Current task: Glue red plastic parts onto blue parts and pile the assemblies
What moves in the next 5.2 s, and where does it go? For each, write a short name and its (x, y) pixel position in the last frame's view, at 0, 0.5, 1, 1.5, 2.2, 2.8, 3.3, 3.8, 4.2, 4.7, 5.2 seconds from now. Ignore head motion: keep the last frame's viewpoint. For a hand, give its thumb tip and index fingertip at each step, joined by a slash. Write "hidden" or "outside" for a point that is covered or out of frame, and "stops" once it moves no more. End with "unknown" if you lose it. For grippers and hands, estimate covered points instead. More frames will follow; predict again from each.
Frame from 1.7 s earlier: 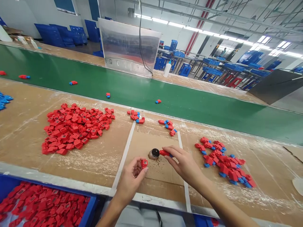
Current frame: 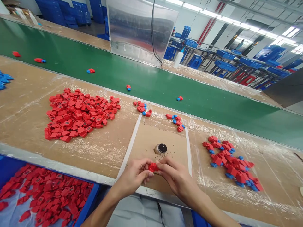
red and blue plastic part: (156, 167) (202, 153) hidden hidden hidden hidden hidden hidden hidden hidden hidden
small red plastic cap: (151, 167) (194, 152) hidden hidden hidden hidden hidden hidden hidden hidden hidden
red and blue plastic part: (180, 98) (180, 98) (180, 98) (200, 75) (177, 151) (168, 151) (167, 156) (159, 165) (154, 166) (238, 146) hidden
small red plastic cap: hidden hidden (103, 125) (119, 136) (149, 157) (151, 160) (152, 163) (152, 164) (150, 167) (198, 147) hidden
left hand: (153, 172)/(157, 171) (122, 141)/(120, 131) (106, 124)/(102, 126) unknown
right hand: (161, 169)/(155, 171) (199, 157)/(196, 153) (195, 111)/(194, 107) (187, 106)/(187, 103) (174, 151)/(170, 145) (171, 151)/(165, 147) (169, 158)/(164, 151) (160, 167)/(157, 164) (158, 168)/(153, 169) (202, 151)/(200, 146) (184, 110)/(183, 107)

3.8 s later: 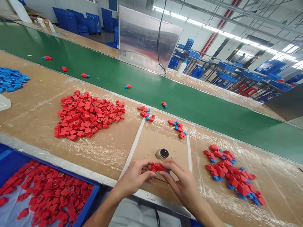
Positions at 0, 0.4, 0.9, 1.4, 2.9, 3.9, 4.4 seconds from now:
red and blue plastic part: (162, 168) (157, 169) (210, 156) hidden hidden hidden hidden
small red plastic cap: (154, 168) (152, 171) (200, 154) hidden hidden hidden hidden
red and blue plastic part: (164, 105) (164, 105) (164, 105) (164, 105) (176, 152) (166, 161) (159, 161)
small red plastic cap: hidden hidden hidden hidden (151, 159) (157, 169) (155, 172)
left hand: (157, 174)/(161, 168) (153, 175)/(157, 177) (131, 130)/(130, 124) (123, 120)/(122, 121) (154, 163)/(154, 160) (159, 176)/(163, 170) (156, 177)/(160, 178)
right hand: (163, 170)/(160, 167) (161, 172)/(155, 172) (204, 158)/(203, 154) (187, 117)/(186, 114) (175, 157)/(171, 152) (167, 171)/(162, 166) (164, 175)/(158, 173)

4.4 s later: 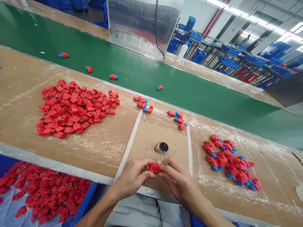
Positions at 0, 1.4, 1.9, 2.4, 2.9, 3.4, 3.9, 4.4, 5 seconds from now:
red and blue plastic part: (160, 88) (168, 94) (178, 103) (177, 142) (174, 152) (171, 151) (172, 150) (165, 167) (157, 172)
small red plastic cap: hidden (102, 133) (107, 139) (140, 151) (154, 163) (155, 163) (155, 164) (156, 166) (155, 169)
left hand: (154, 173)/(158, 174) (102, 132)/(106, 128) (107, 139)/(111, 139) (143, 153)/(142, 154) (157, 170)/(158, 161) (157, 169)/(159, 161) (158, 171)/(159, 163) (160, 174)/(160, 168) (157, 176)/(162, 173)
right hand: (163, 171)/(156, 170) (169, 95)/(166, 92) (177, 103)/(177, 100) (179, 145)/(173, 137) (175, 153)/(170, 147) (174, 154)/(168, 148) (175, 153)/(170, 148) (168, 168)/(163, 163) (164, 173)/(158, 173)

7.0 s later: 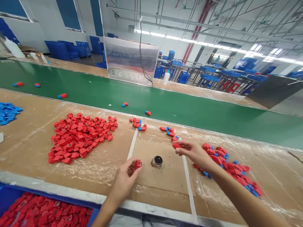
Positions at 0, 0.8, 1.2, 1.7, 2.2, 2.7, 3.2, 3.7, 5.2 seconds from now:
red and blue plastic part: (177, 146) (166, 161) (166, 161) (157, 172) (153, 176) (151, 180) hidden hidden hidden
small red plastic cap: (138, 165) (147, 173) (147, 173) (147, 176) (148, 178) (147, 180) hidden hidden hidden
red and blue plastic part: (148, 113) (148, 113) (148, 113) (148, 113) (148, 113) (148, 113) (148, 113) (148, 113) (162, 159)
small red plastic cap: hidden hidden hidden hidden hidden hidden hidden (106, 142) (149, 171)
left hand: (141, 167)/(141, 162) (149, 178)/(152, 173) (150, 178)/(152, 173) (150, 181)/(151, 178) (150, 183)/(154, 179) (148, 186)/(154, 184) (116, 141)/(113, 136) (110, 143)/(107, 144) (152, 176)/(152, 172)
right hand: (175, 147)/(172, 145) (167, 164)/(162, 157) (167, 163)/(162, 158) (160, 174)/(153, 166) (154, 179)/(150, 175) (153, 183)/(148, 182) (219, 160)/(217, 156) (184, 120)/(184, 118) (166, 163)/(164, 159)

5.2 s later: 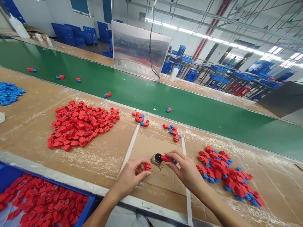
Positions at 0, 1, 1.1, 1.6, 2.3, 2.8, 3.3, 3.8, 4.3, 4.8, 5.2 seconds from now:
red and blue plastic part: (168, 159) (160, 162) (153, 168) (147, 177) (174, 172) hidden hidden hidden hidden hidden hidden
small red plastic cap: (148, 166) (149, 173) (150, 174) (149, 174) (153, 170) hidden hidden hidden hidden hidden hidden
red and blue plastic part: (169, 110) (169, 110) (169, 110) (169, 110) (169, 110) (169, 110) (194, 102) (195, 128) (167, 161) (165, 161) (164, 161)
small red plastic cap: hidden hidden hidden hidden hidden hidden hidden (110, 143) (147, 170) (148, 171) (148, 172)
left hand: (151, 172)/(151, 168) (152, 180)/(152, 173) (152, 181)/(153, 174) (151, 183)/(154, 177) (148, 175)/(149, 164) unknown
right hand: (167, 161)/(164, 157) (164, 165)/(161, 159) (161, 170)/(158, 163) (155, 177)/(151, 173) (161, 170)/(158, 165) (219, 147)/(216, 143) (189, 115)/(189, 117) (190, 139)/(187, 135) (168, 162)/(166, 158) stops

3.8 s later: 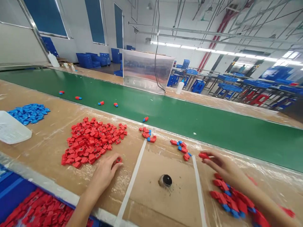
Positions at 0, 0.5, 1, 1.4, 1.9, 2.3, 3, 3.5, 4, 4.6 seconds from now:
red and blue plastic part: (205, 156) (177, 188) (175, 187) (174, 187) (173, 188) (174, 186) (164, 202) (158, 206) (205, 197) hidden
small red plastic cap: (118, 160) (157, 193) (157, 196) (157, 197) (157, 197) (157, 199) (157, 201) (155, 204) (196, 188) hidden
left hand: (121, 162)/(122, 161) (159, 202)/(161, 193) (160, 205)/(162, 196) (160, 206)/(161, 201) (160, 207)/(161, 203) (160, 209)/(162, 201) (161, 213)/(163, 202) (156, 213)/(164, 209) (138, 187)/(139, 170) (115, 148)/(113, 149)
right hand: (203, 158)/(199, 153) (179, 185)/(177, 180) (178, 185)/(176, 182) (178, 185)/(176, 182) (177, 186)/(175, 182) (177, 186)/(176, 180) (166, 206)/(163, 199) (164, 210)/(159, 210) (206, 196)/(202, 188) (204, 139)/(203, 136)

